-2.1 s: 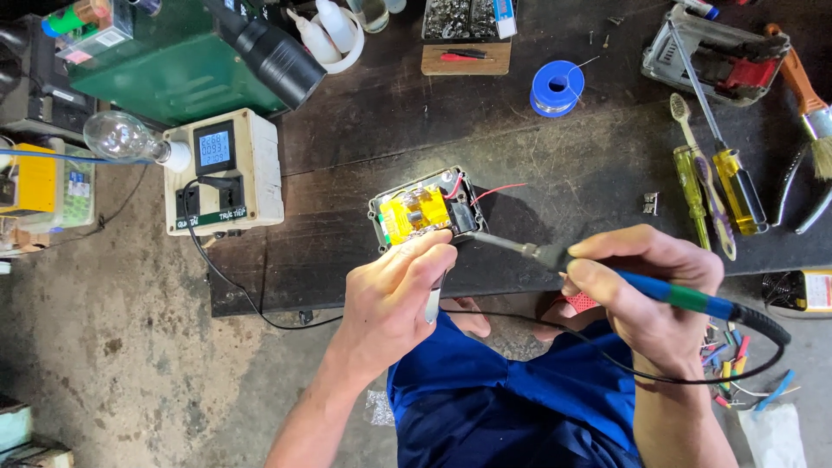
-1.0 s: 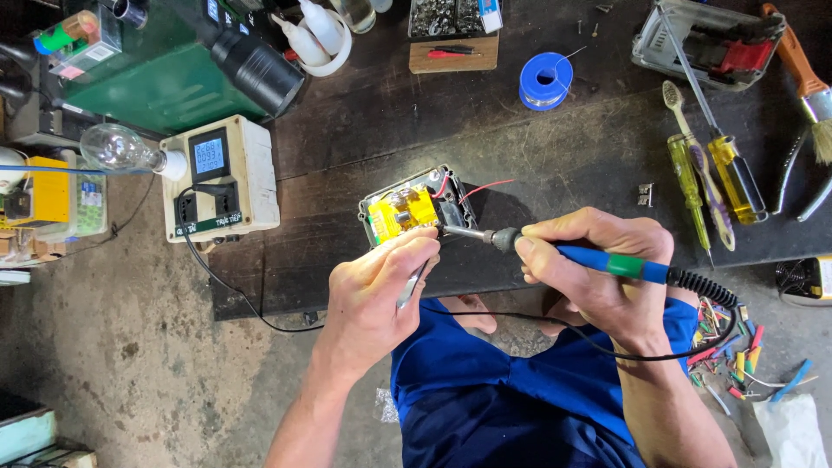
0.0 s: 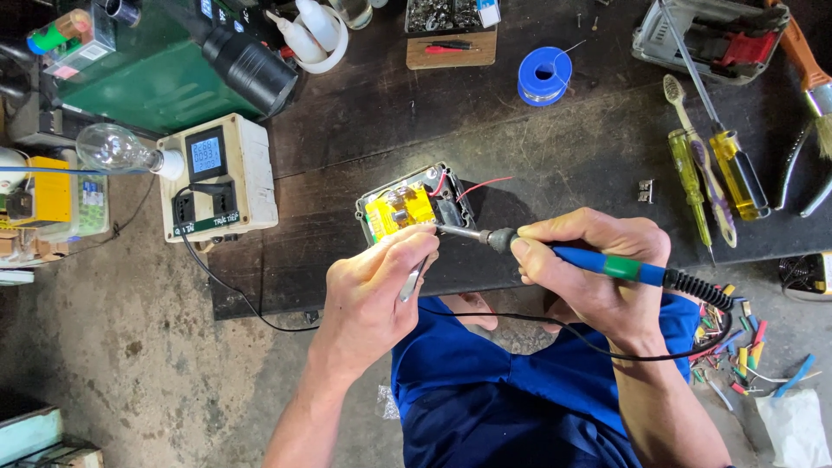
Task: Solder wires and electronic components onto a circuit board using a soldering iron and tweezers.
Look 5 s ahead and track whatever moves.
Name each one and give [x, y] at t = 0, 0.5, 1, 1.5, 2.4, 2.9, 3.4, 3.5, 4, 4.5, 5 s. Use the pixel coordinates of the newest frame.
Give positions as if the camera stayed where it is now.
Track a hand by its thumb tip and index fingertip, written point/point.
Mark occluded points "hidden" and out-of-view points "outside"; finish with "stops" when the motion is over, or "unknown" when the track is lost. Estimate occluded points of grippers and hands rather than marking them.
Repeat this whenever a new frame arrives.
blue-handled soldering iron: [563, 254] [563, 253] [594, 256] [661, 252] [636, 240] [630, 243] [626, 242] stops
left hand: [418, 257]/[432, 244] [408, 257]/[435, 249] [415, 261]/[435, 248] [428, 263]/[436, 251] [429, 267]/[437, 248] [431, 268]/[446, 249] [418, 264]/[439, 249] [412, 263]/[437, 252] [418, 265]/[436, 249] [425, 270]/[436, 245] [427, 273]/[435, 244]
right hand: [518, 241]/[523, 235] [519, 238]/[523, 235] [556, 238]/[553, 234] [666, 263]/[660, 240] [624, 235]/[622, 223] [614, 227]/[611, 223] [613, 227]/[614, 223] [610, 225]/[613, 223] stops

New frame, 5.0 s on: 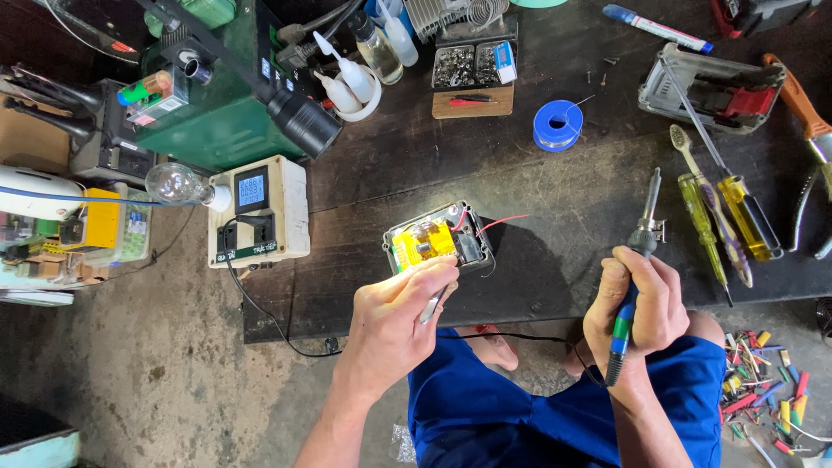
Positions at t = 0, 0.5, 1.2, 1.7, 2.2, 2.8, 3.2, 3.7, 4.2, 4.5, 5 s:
blue-handled soldering iron: [636, 273] [635, 274] [635, 275] [633, 275] [633, 274] [633, 276] [612, 253] [546, 279] [518, 279] [518, 279] [580, 275]
metal tweezers: [434, 299] [436, 299] [434, 300] [432, 302] [430, 302] [382, 340] [386, 331] [347, 315] [398, 342] [395, 339] [415, 324]
left hand: [448, 299]/[456, 271] [448, 297]/[455, 274] [449, 297]/[455, 272] [450, 296]/[454, 273] [449, 293]/[453, 273] [420, 322]/[416, 310] [405, 336]/[413, 328] [368, 315]/[373, 310] [410, 347]/[406, 329] [404, 344]/[404, 325] [423, 331]/[420, 312]
right hand: [618, 260]/[623, 255] [618, 261]/[621, 257] [618, 262]/[623, 257] [618, 263]/[623, 257] [618, 264]/[623, 256] [617, 266]/[622, 258] [579, 250]/[600, 244] [509, 279]/[534, 294] [477, 277]/[503, 296] [479, 275]/[506, 297] [539, 275]/[571, 288]

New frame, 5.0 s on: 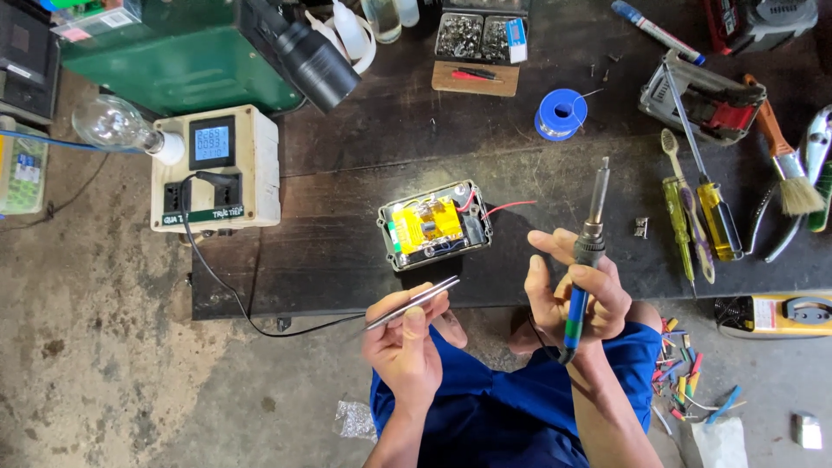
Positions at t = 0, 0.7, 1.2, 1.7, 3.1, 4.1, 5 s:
blue-handled soldering iron: [585, 263] [526, 258] [529, 150] [581, 216] [532, 285] [535, 290] [672, 294]
metal tweezers: [410, 304] [408, 305] [366, 299] [366, 246] [409, 287] [405, 282] [382, 246]
open battery pack with yellow-taped circuit board: [434, 225] [434, 225] [435, 222] [458, 212] stops
left hand: [419, 312]/[414, 291] [418, 308]/[406, 301] [372, 301]/[380, 287] [376, 243]/[382, 235] [416, 291]/[415, 280] [413, 282]/[413, 273] [402, 241]/[399, 239]
right hand: [539, 260]/[580, 274] [481, 257]/[519, 272] [507, 183]/[514, 149] [541, 248]/[572, 213] [486, 280]/[516, 305] [480, 285]/[521, 310] [696, 317]/[677, 273]

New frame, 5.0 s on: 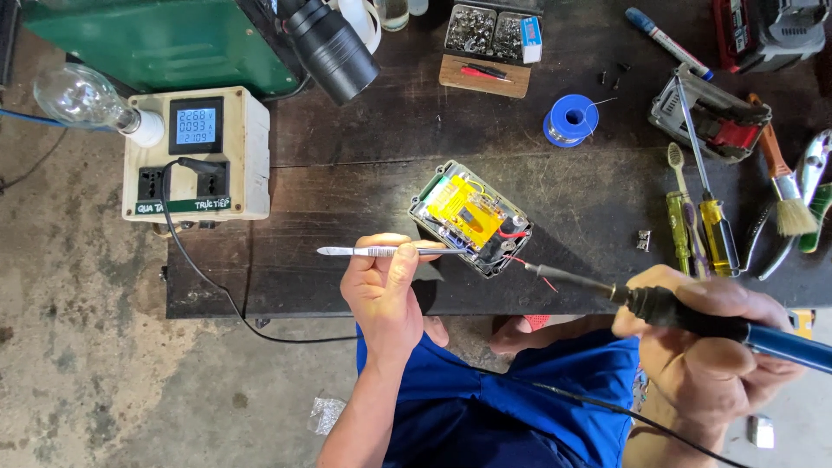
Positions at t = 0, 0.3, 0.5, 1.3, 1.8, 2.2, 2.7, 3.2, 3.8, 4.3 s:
blue-handled soldering iron: [695, 320] [659, 259] [644, 248] [627, 226] [612, 223] stops
right hand: [726, 347]/[698, 297] [646, 255]/[667, 234] [620, 239]/[632, 232] [598, 209]/[606, 224] [576, 205]/[582, 225] [578, 205]/[585, 220] stops

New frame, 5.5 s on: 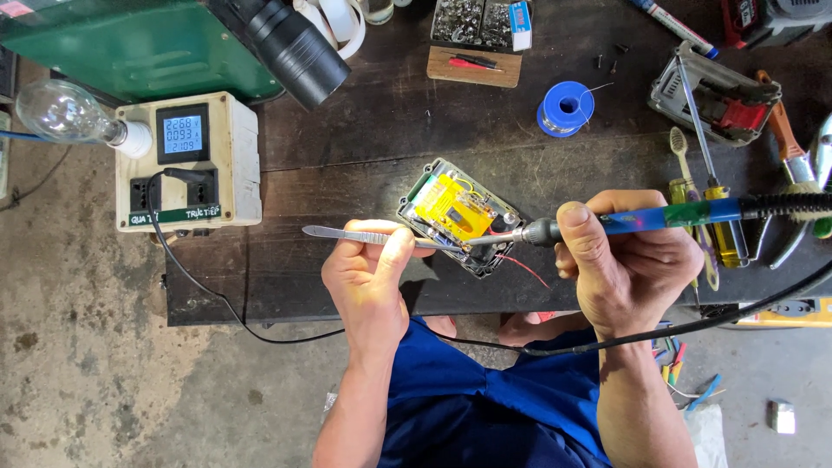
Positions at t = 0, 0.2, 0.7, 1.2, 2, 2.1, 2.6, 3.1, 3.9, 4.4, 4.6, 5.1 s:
blue-handled soldering iron: [607, 224] [604, 223] [603, 219] [611, 221] [679, 271] [677, 265] [674, 263] [668, 261] [671, 261] [671, 262] [671, 263] [685, 273]
metal tweezers: [381, 239] [381, 239] [381, 239] [382, 238] [381, 239] [380, 239] [381, 240] [379, 239] [380, 241] [379, 243] [378, 243] [365, 248]
left hand: [408, 233]/[405, 236] [407, 233]/[406, 236] [407, 233]/[406, 236] [407, 233]/[405, 234] [406, 233]/[409, 234] [405, 233]/[406, 235] [404, 233]/[409, 238] [402, 234]/[404, 237] [406, 235]/[405, 236] [405, 236]/[405, 241] [405, 236]/[405, 241] [385, 240]/[383, 239]
right hand: [574, 200]/[582, 222] [572, 199]/[577, 222] [571, 194]/[579, 222] [583, 196]/[588, 219] [671, 276]/[683, 258] [672, 281]/[686, 263] [667, 282]/[678, 261] [663, 278]/[674, 259] [665, 278]/[675, 262] [665, 282]/[677, 265] [667, 280]/[677, 264] [682, 277]/[689, 265]

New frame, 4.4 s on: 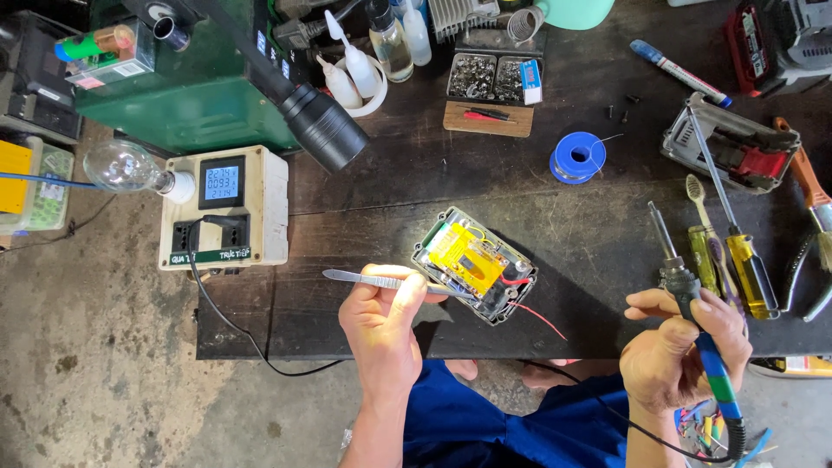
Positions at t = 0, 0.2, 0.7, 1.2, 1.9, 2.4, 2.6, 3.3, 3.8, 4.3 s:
blue-handled soldering iron: [690, 309] [690, 310] [706, 322] [653, 322] [591, 292] [590, 294] [590, 298] [592, 295] [605, 310] [578, 351]
metal tweezers: [395, 283] [395, 283] [383, 288] [433, 359] [433, 326] [438, 329] [428, 350] [462, 361] [435, 354] [413, 328]
left hand: [421, 277]/[421, 282] [420, 277]/[421, 282] [402, 280]/[400, 279] [469, 317]/[463, 305] [468, 296]/[449, 293] [460, 288]/[450, 297] [451, 310]/[457, 306] [488, 378]/[462, 297] [481, 330]/[401, 274] [444, 324]/[436, 274]
right hand: [685, 329]/[698, 312] [687, 328]/[698, 311] [702, 326]/[709, 313] [544, 340]/[629, 331] [491, 301]/[571, 295] [488, 298]/[550, 262] [492, 299]/[575, 291] [492, 304]/[573, 287] [519, 338]/[590, 312] [502, 385]/[569, 368]

